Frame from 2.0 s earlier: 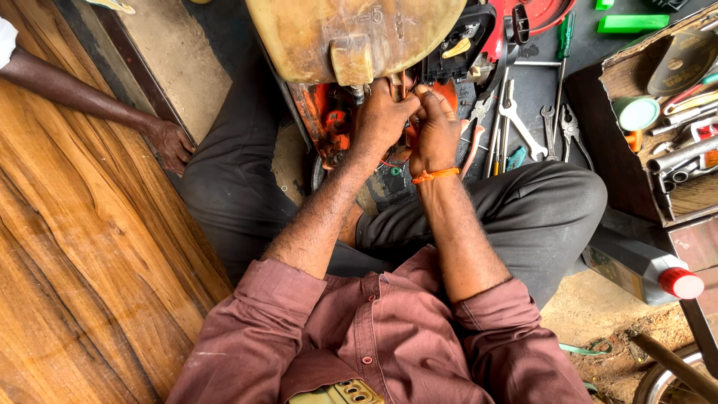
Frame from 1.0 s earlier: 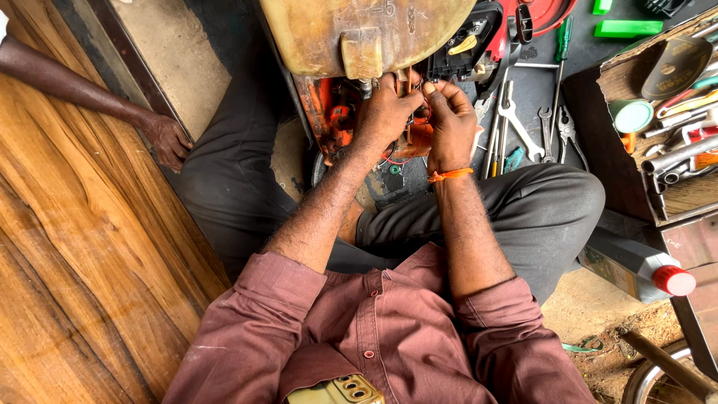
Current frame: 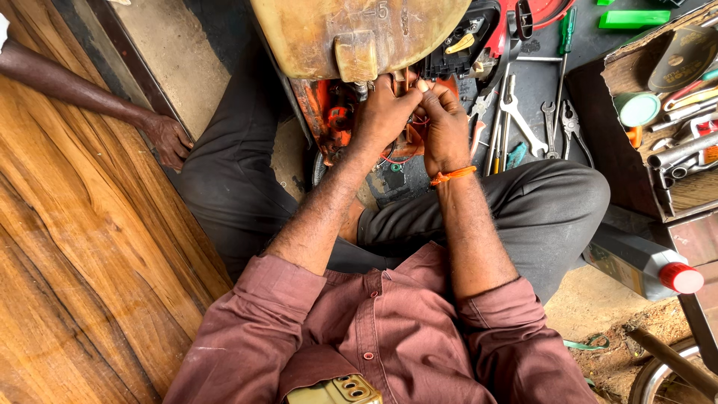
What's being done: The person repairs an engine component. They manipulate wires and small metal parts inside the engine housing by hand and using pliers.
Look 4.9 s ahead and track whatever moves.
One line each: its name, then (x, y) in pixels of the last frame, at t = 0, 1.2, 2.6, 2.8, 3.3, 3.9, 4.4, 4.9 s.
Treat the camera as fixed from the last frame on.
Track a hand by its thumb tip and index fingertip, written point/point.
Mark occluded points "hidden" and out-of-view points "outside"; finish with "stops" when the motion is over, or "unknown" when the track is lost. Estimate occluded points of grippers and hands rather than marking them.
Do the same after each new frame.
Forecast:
thin red and black engine wires: (416, 119) (420, 95) (417, 112) (416, 111) (407, 113) (424, 96) (419, 121) (422, 108)
left hand: (423, 86)/(407, 78) (412, 75)/(410, 79) (409, 79)/(405, 91) (412, 75)/(398, 86) (407, 81)/(394, 85) (419, 60)/(410, 72) (426, 72)/(408, 78) (425, 75)/(411, 83)
right hand: (426, 86)/(419, 84) (416, 93)/(416, 86) (418, 104)/(416, 102) (413, 106)/(411, 105) (411, 97)/(393, 98) (429, 77)/(423, 79) (425, 93)/(431, 92) (428, 95)/(435, 91)

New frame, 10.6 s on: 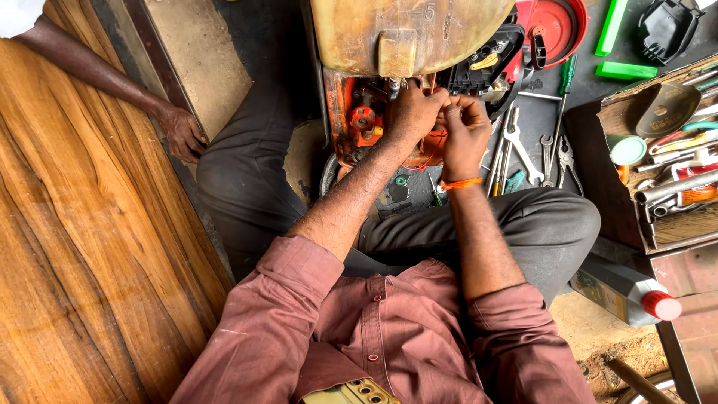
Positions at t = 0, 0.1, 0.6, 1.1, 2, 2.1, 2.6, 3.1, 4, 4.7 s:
left hand: (445, 92)/(422, 97) (445, 91)/(423, 91) (445, 107)/(428, 100) (446, 104)/(422, 93) (443, 103)/(421, 93) (441, 102)/(423, 91) (443, 98)/(424, 92) (442, 96)/(420, 92) (444, 98)/(440, 107) (443, 96)/(425, 101)
right hand: (449, 102)/(446, 100) (445, 104)/(446, 105) (446, 106)/(448, 105) (448, 106)/(448, 101) (447, 104)/(440, 100) (446, 105)/(440, 102) (436, 114)/(433, 106) (435, 115)/(436, 112) (439, 106)/(436, 109) (433, 113)/(435, 111)

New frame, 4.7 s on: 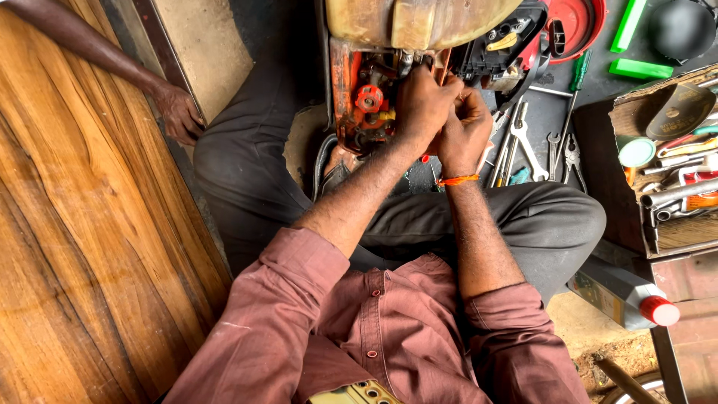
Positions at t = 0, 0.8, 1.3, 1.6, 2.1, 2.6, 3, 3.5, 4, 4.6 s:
thin red and black engine wires: (450, 110) (449, 102) (447, 104) (442, 110) (447, 110) (452, 93) (447, 113) hidden hidden (462, 104)
left hand: (457, 81)/(438, 86) (454, 77)/(440, 79) (452, 72)/(435, 70) (446, 68)/(428, 71) (451, 69)/(435, 70) (447, 63)/(436, 67) (452, 57)/(442, 72) (466, 76)/(446, 68) (466, 65)/(455, 75) (463, 83)/(449, 80)
right hand: (447, 98)/(448, 96) (447, 95)/(451, 95) (452, 95)/(450, 93) (447, 103)/(446, 102) (458, 88)/(444, 90) (447, 96)/(445, 94) (450, 93)/(447, 104) (457, 99)/(452, 96) (460, 103)/(457, 93) (467, 99)/(461, 102)

